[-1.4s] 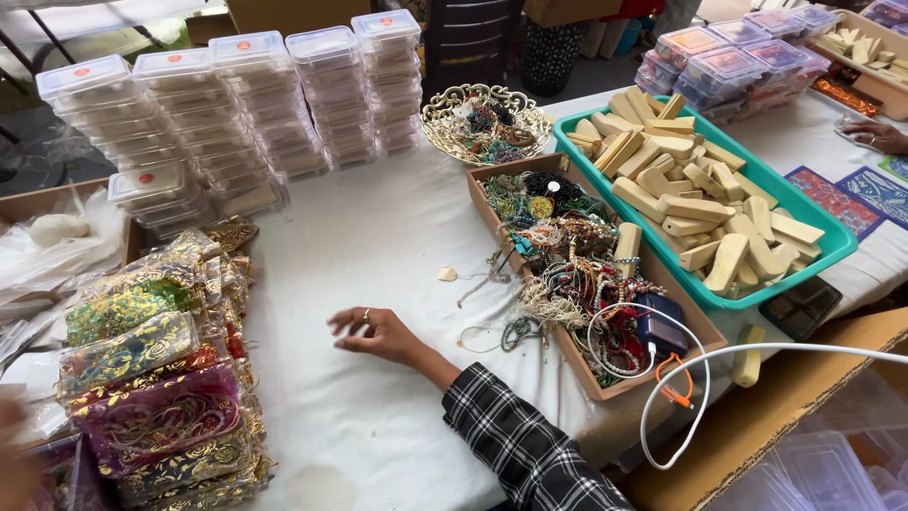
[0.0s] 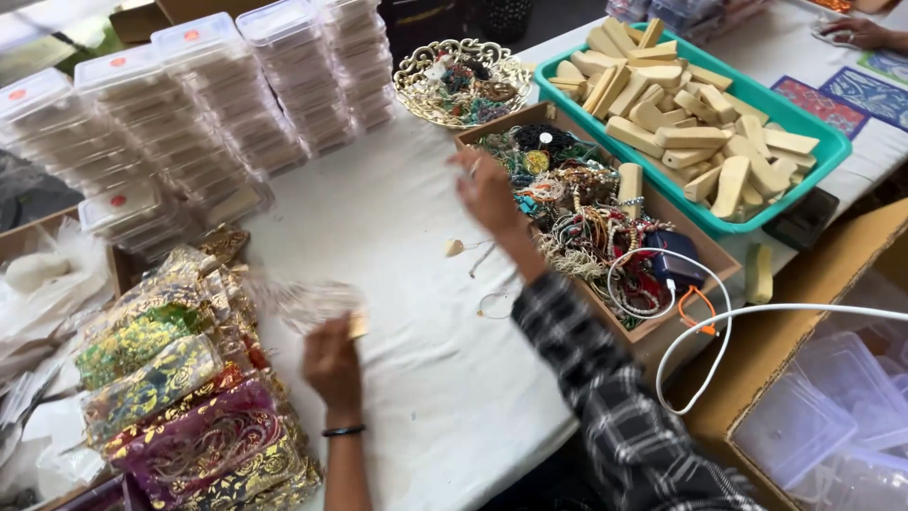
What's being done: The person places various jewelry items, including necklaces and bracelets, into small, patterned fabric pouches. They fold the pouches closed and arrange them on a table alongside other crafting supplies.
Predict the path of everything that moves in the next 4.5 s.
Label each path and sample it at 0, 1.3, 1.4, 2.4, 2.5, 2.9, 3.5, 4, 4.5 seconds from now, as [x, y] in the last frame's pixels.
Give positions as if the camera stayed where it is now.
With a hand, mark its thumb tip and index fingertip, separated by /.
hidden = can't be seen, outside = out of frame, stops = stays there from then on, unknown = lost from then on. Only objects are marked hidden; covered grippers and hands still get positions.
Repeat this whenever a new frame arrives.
white and gold patterned pouch: [309, 302] [353, 288] [352, 290] [349, 292] [352, 287] [347, 288] [337, 291] [283, 283] [323, 282]
bunch of black bead necklaces: [545, 142] [448, 233] [433, 281] stops
black bead strand: hidden hidden hidden [490, 132] [466, 187] [443, 255] [446, 252] hidden hidden
left hand: [346, 320]/[335, 304] [391, 320]/[392, 308] [390, 319]/[392, 308] [399, 324]/[388, 299] [397, 329]/[385, 303] [366, 327]/[364, 316] [361, 323]/[357, 315] [325, 316]/[316, 313] [361, 316]/[357, 312]
right hand: [456, 177]/[450, 160] [497, 116]/[495, 102] [518, 132]/[515, 123] [490, 95]/[499, 87] [473, 151]/[476, 148] [453, 252]/[436, 231] [470, 242]/[459, 232] [477, 216]/[470, 206] [474, 272]/[466, 253]

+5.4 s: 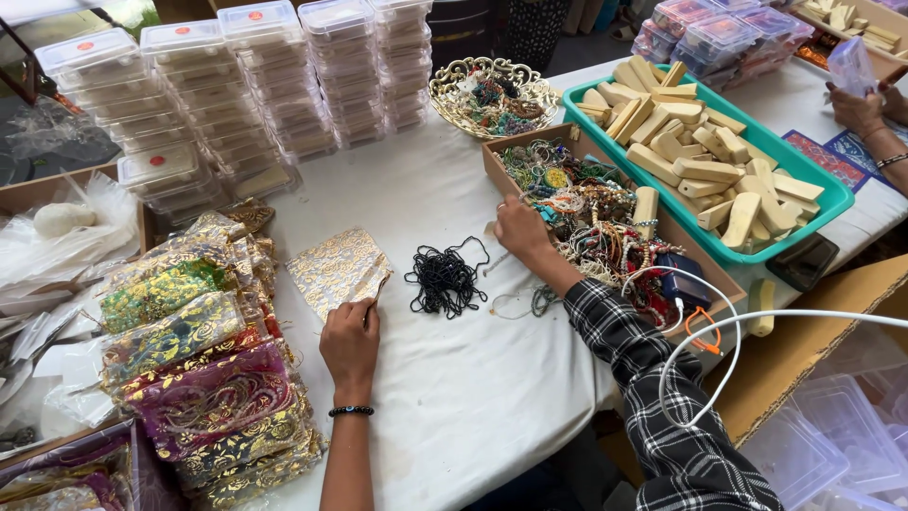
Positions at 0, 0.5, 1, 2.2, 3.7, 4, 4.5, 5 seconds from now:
white and gold patterned pouch: [340, 271] [344, 273] [348, 302] [339, 302] [335, 304] [330, 304] [339, 303] [346, 299]
bunch of black bead necklaces: [445, 278] [439, 283] [448, 283] [393, 285] [381, 289] [370, 287] [398, 287] [405, 290]
left hand: [372, 307]/[369, 302] [378, 313]/[370, 305] [400, 295]/[399, 297] [379, 299]/[375, 291] [364, 298]/[360, 294] [359, 300]/[354, 293] [386, 299]/[383, 287] [376, 322]/[383, 287]
right hand: [500, 221]/[506, 217] [464, 313]/[416, 255] [449, 262]/[427, 246] [399, 299]/[386, 263] [398, 300]/[389, 275] [399, 301]/[391, 290] [389, 330]/[390, 311] [412, 323]/[408, 309]

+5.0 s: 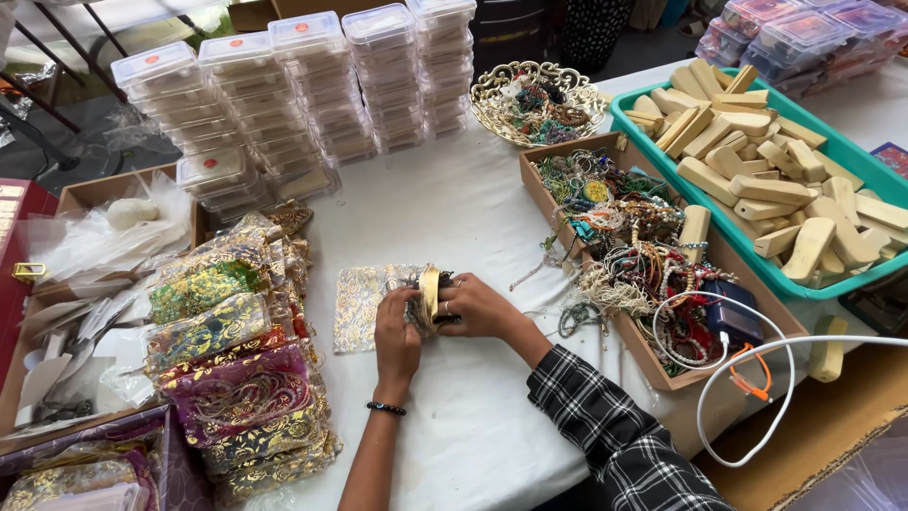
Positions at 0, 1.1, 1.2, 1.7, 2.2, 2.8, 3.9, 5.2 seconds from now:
white and gold patterned pouch: [379, 302] [386, 294] [385, 293] [384, 301] [379, 304] [409, 306] [413, 335] [417, 309]
bunch of black bead necklaces: [437, 298] [425, 288] [412, 283] [394, 294] [388, 297] [410, 315] [424, 340] [425, 323]
left hand: [406, 327]/[415, 293] [430, 313]/[427, 306] [425, 313]/[425, 303] [423, 317]/[425, 304] [409, 317]/[409, 308] [367, 302]/[365, 297] [335, 320]/[334, 297] [392, 310]/[379, 290]
right hand: [442, 331]/[439, 317] [460, 302]/[445, 298] [459, 315]/[441, 305] [426, 345]/[420, 303] [438, 308]/[436, 299] [444, 289]/[456, 271] [434, 302]/[449, 304] [426, 309]/[420, 295]

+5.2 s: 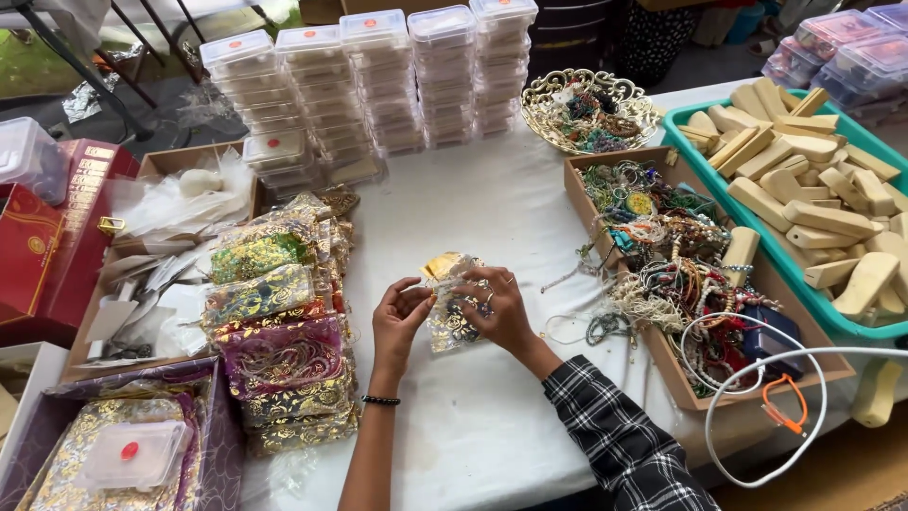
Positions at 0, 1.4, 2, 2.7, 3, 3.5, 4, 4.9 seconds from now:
white and gold patterned pouch: [454, 301] [454, 297] [451, 290] [449, 283] [448, 284] [451, 286] [449, 298] [425, 260]
bunch of black bead necklaces: [460, 315] hidden hidden hidden hidden hidden [451, 308] [444, 295]
left hand: [430, 300]/[419, 279] [447, 310]/[443, 291] [448, 310]/[444, 287] [451, 314]/[448, 314] [452, 314]/[447, 315] [451, 311]/[445, 311] [429, 301]/[420, 300] [415, 276]/[418, 261]
right hand: [462, 302]/[458, 288] [457, 313]/[452, 304] [457, 311]/[453, 304] [456, 311]/[455, 309] [457, 311]/[453, 308] [459, 312]/[451, 305] [469, 299]/[457, 296] [454, 253]/[448, 244]

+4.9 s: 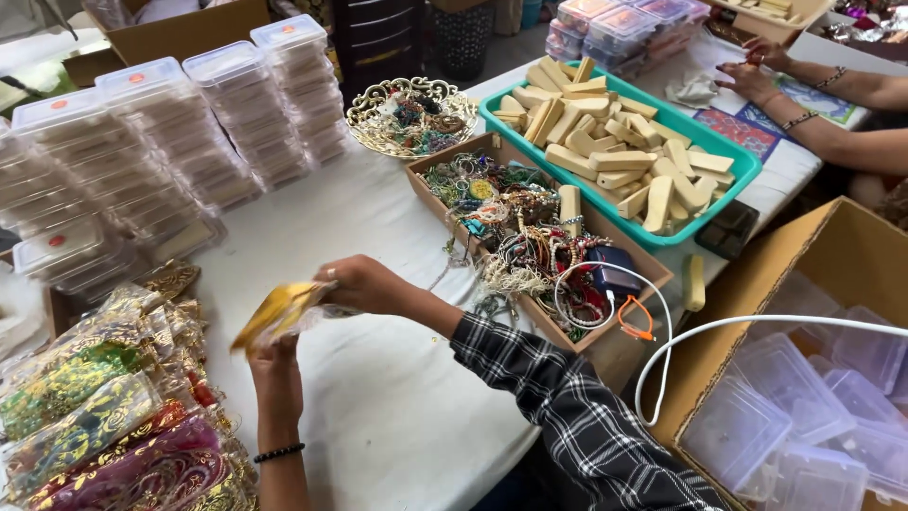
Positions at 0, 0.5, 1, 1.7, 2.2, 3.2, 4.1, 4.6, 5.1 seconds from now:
white and gold patterned pouch: [288, 312] [288, 313] [287, 309] [303, 305] [333, 312] [291, 302] [332, 304] [330, 302] [304, 262]
bunch of black bead necklaces: [324, 339] [315, 333] [317, 332] [320, 315] [332, 331] [313, 308] [327, 322] [338, 319] [328, 295]
left hand: [285, 332]/[284, 315] [308, 353]/[310, 327] [322, 342]/[313, 333] [324, 325]/[313, 308] [302, 315]/[302, 304] [305, 337]/[290, 304] [305, 342]/[302, 329] [280, 316]/[282, 301] [280, 288]/[280, 284]
right hand: [315, 295]/[306, 289] [292, 295]/[283, 292] [334, 347]/[336, 329] [342, 298]/[332, 294] [346, 293]/[337, 283] [290, 264]/[278, 256] [351, 254]/[344, 248] [328, 257]/[319, 253] [334, 259]/[326, 256]

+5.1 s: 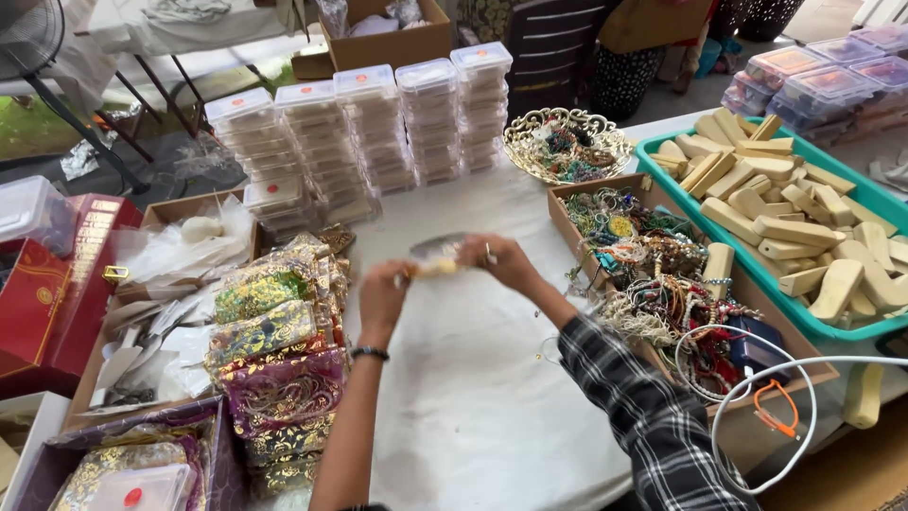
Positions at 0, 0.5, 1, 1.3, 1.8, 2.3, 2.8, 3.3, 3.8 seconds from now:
white and gold patterned pouch: [440, 257] [450, 282] [449, 269] [448, 242] [459, 317] [466, 338] [470, 339] [463, 331] [475, 326]
bunch of black bead necklaces: [452, 292] [447, 272] [448, 264] [448, 248] [457, 315] hidden hidden hidden hidden
left hand: [414, 273]/[415, 270] [426, 306]/[417, 299] [429, 306]/[431, 294] [417, 235]/[420, 235] [433, 348]/[436, 347] [426, 341]/[434, 340] [453, 374]/[445, 344] [431, 328]/[431, 334] [457, 345]/[459, 318]
right hand: [466, 262]/[460, 257] [482, 293]/[477, 272] [486, 295]/[484, 288] [480, 219]/[482, 218] [503, 326]/[495, 325] [483, 312]/[485, 314] [499, 343]/[494, 324] [484, 309]/[484, 316] [480, 310]/[482, 306]

